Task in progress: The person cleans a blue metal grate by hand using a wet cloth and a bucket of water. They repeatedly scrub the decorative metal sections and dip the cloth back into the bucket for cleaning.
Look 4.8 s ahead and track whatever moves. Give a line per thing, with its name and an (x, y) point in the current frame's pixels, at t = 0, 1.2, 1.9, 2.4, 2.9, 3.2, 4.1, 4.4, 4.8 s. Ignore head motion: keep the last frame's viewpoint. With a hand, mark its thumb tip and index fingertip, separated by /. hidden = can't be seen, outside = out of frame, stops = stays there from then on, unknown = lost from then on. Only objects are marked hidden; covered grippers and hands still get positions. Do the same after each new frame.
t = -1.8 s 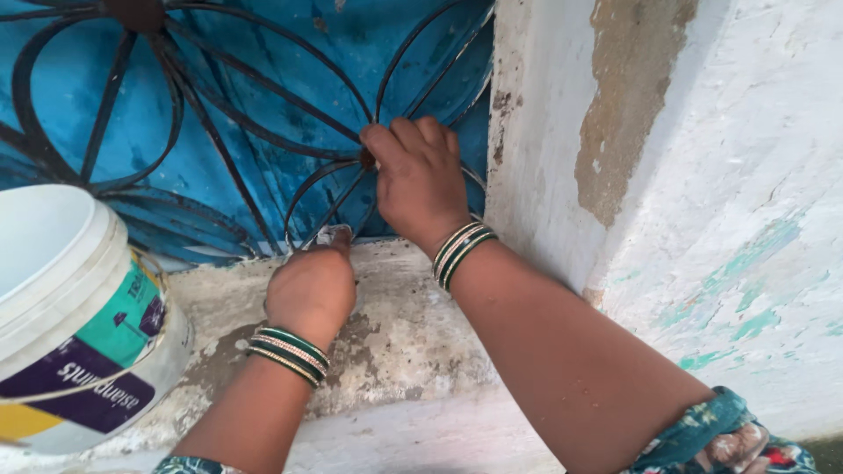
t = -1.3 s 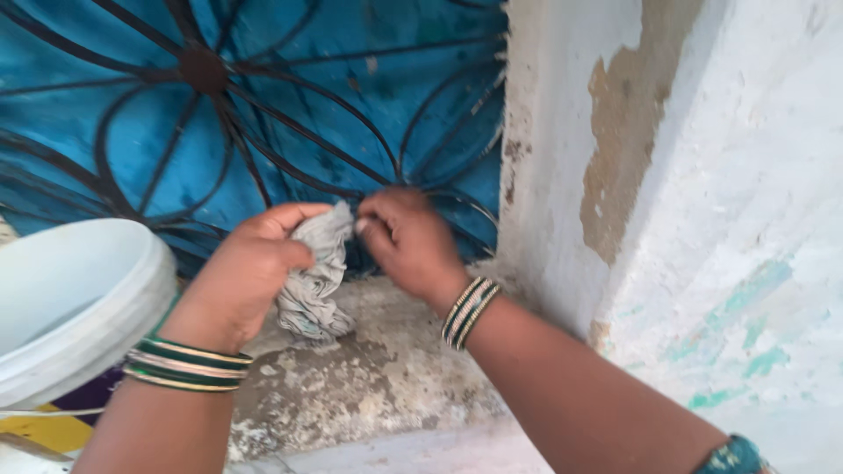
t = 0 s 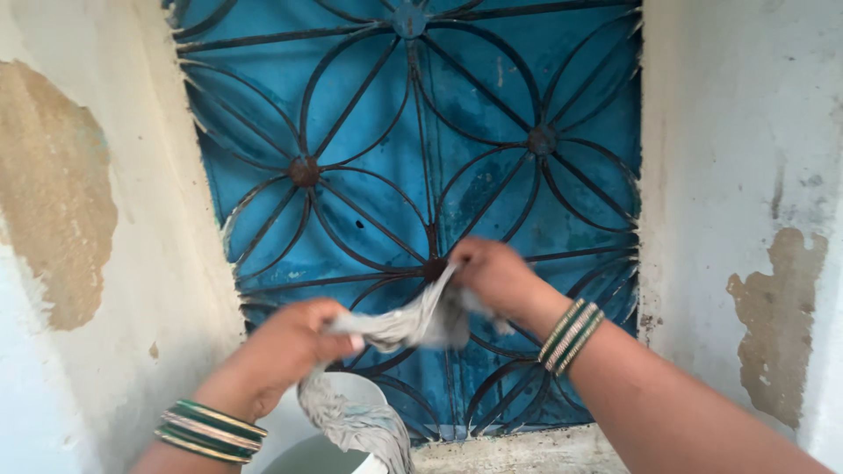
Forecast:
grey wet cloth: (379, 336) (341, 191) (372, 210) (386, 273) (375, 260) (367, 257) (390, 234) (342, 192) (365, 223)
left hand: (356, 335)/(362, 324) (347, 190)/(331, 176) (377, 224)/(364, 215) (370, 317)/(386, 265) (363, 300)/(377, 248) (334, 294)/(364, 244) (357, 256)/(392, 215) (328, 243)/(353, 189) (341, 251)/(368, 197)
right hand: (450, 280)/(449, 273) (427, 206)/(430, 202) (433, 207)/(436, 206) (432, 208)/(435, 207) (430, 208)/(433, 208) (430, 207)/(433, 205) (433, 206)/(434, 192) stops

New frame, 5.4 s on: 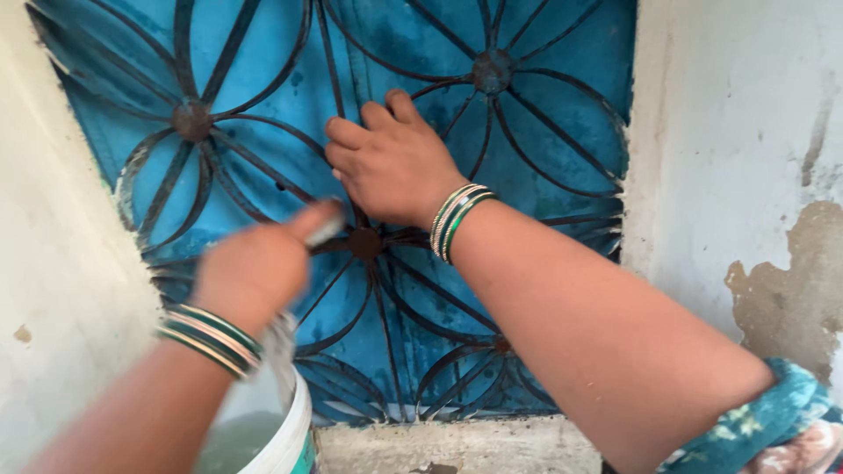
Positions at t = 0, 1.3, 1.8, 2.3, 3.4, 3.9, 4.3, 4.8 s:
grey wet cloth: (279, 336) (224, 465) (208, 441) (193, 418) (208, 395) (203, 411) (176, 389) (149, 289)
left hand: (283, 245)/(312, 207) outside outside (173, 366)/(195, 365) (181, 376)/(195, 345) (184, 359)/(180, 351) (156, 335)/(177, 332) (106, 260)/(95, 260)
right hand: (342, 173)/(345, 157) (237, 411)/(238, 407) (258, 453)/(267, 451) (202, 342)/(200, 367) (190, 303)/(168, 363) (194, 313)/(171, 373) (149, 343)/(168, 367) (204, 323)/(200, 325)

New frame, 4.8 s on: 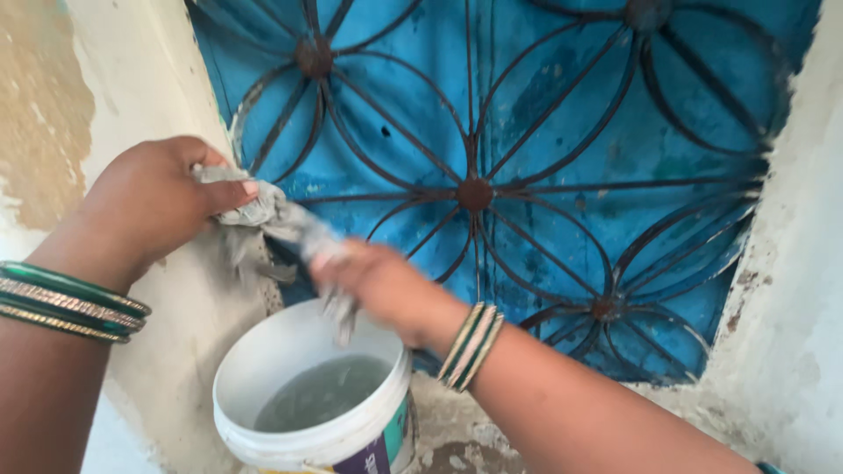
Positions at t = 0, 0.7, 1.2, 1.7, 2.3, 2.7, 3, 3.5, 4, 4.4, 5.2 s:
grey wet cloth: (277, 224) (377, 192) (304, 203) (294, 196) (280, 227) (285, 205) (452, 61) outside outside (430, 180) (371, 211)
left hand: (242, 191)/(228, 192) (361, 219)/(366, 222) (268, 134)/(290, 139) (199, 55)/(215, 74) (213, 128)/(233, 139) (303, 126)/(230, 55) (423, 124)/(459, 43) (468, 2)/outside outside (461, 77)/(477, 65) (387, 100)/(398, 85)
right hand: (326, 260)/(318, 263) (399, 90)/(387, 93) (398, 274)/(375, 245) (368, 223)/(304, 265) (302, 252)/(290, 275) (388, 166)/(388, 160) (538, 72)/(529, 47) (547, 104)/(530, 61) (550, 109)/(535, 57) (548, 107)/(532, 56) (545, 107)/(527, 60)

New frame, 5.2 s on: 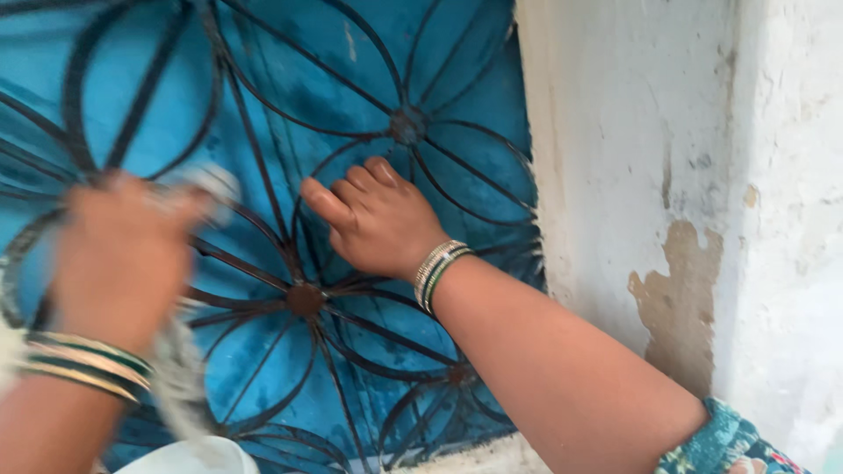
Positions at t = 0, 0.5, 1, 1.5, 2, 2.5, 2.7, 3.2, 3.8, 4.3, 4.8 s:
grey wet cloth: (178, 349) (222, 358) (259, 377) (381, 335) (328, 282) (399, 376) (325, 296) (370, 294) (428, 380) (469, 316) (427, 373)
left hand: (178, 231)/(193, 213) (205, 254)/(227, 223) (239, 283)/(252, 241) (382, 214)/(367, 187) (342, 302)/(318, 272) (360, 275)/(342, 247) (333, 331)/(310, 295) (355, 310)/(339, 264) (402, 290)/(381, 254) (428, 233)/(407, 209) (417, 257)/(393, 230)
right hand: (342, 216)/(306, 183) (341, 218)/(306, 182) (342, 225)/(316, 199) (408, 186)/(406, 113) (410, 178)/(410, 113) (412, 178)/(414, 121) (410, 177)/(421, 113) (415, 174)/(429, 105) (417, 158)/(435, 109) stops

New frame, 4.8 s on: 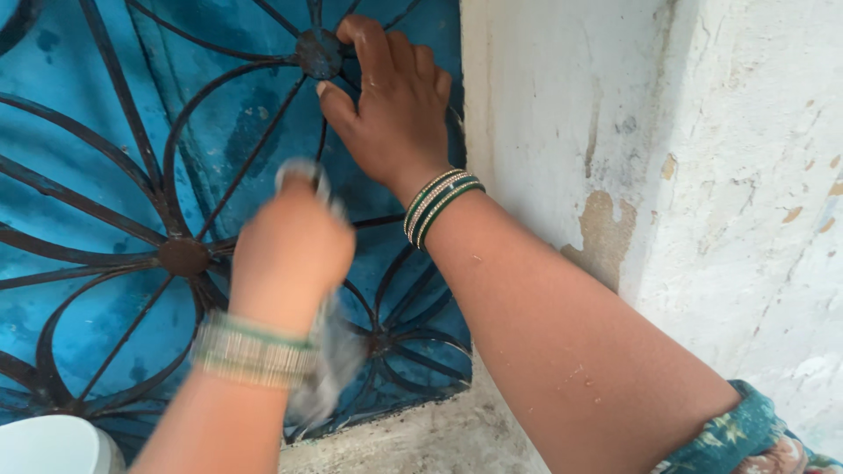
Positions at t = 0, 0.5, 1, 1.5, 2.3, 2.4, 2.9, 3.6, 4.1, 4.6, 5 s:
grey wet cloth: (329, 342) (279, 250) (314, 389) (460, 361) (358, 353) (355, 361) (149, 355) (64, 410) (178, 102) (192, 159) (251, 159)
left hand: (325, 214)/(300, 182) (291, 280)/(259, 240) (281, 281)/(255, 239) (431, 277)/(415, 249) (357, 304)/(377, 263) (329, 287)/(348, 267) (89, 275)/(135, 270) (31, 240)/(75, 240) outside outside outside
right hand: (331, 94)/(343, 34) (330, 94)/(345, 38) (331, 95)/(345, 34) (329, 96)/(344, 35) (356, 178)/(355, 122) (334, 215)/(330, 164) (259, 260)/(269, 256) (140, 197)/(131, 211) outside (214, 55)/(189, 25) outside

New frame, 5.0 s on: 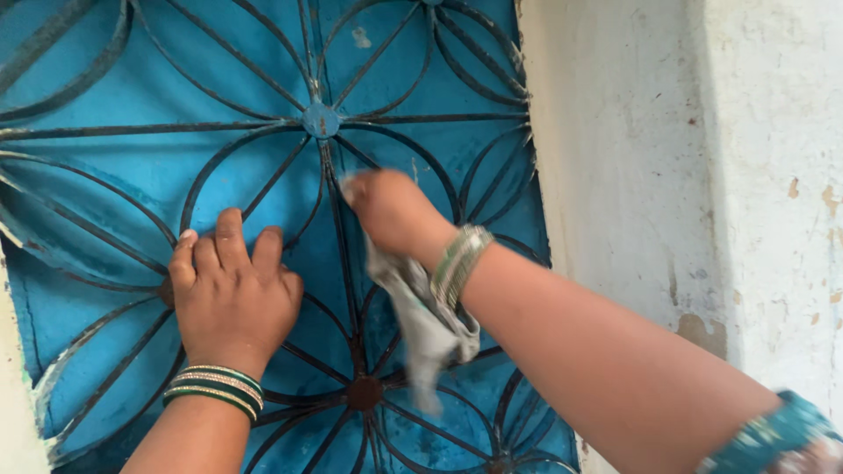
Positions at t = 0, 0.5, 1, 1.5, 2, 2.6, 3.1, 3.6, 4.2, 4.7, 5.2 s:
grey wet cloth: (419, 309) (430, 316) (358, 281) (424, 295) (380, 272) (446, 255) (442, 317) (412, 276) (528, 315) (436, 279) (473, 271)
left hand: (272, 264)/(266, 235) (275, 262)/(266, 240) (273, 263)/(264, 248) (271, 262)/(263, 255) (268, 262)/(259, 258) (268, 264)/(259, 264) (264, 267)/(259, 263) (254, 272)/(251, 272) (258, 270)/(255, 267) (262, 263)/(257, 261) (265, 262)/(259, 260)
right hand: (354, 200)/(356, 205) (427, 251)/(401, 228) (338, 183)/(343, 182) (422, 200)/(424, 168) (374, 161)/(356, 134) (380, 162)/(364, 147) (463, 230)/(443, 211) (380, 170)/(367, 153) (459, 162)/(447, 137) (449, 164)/(434, 154) (426, 147)/(419, 138)

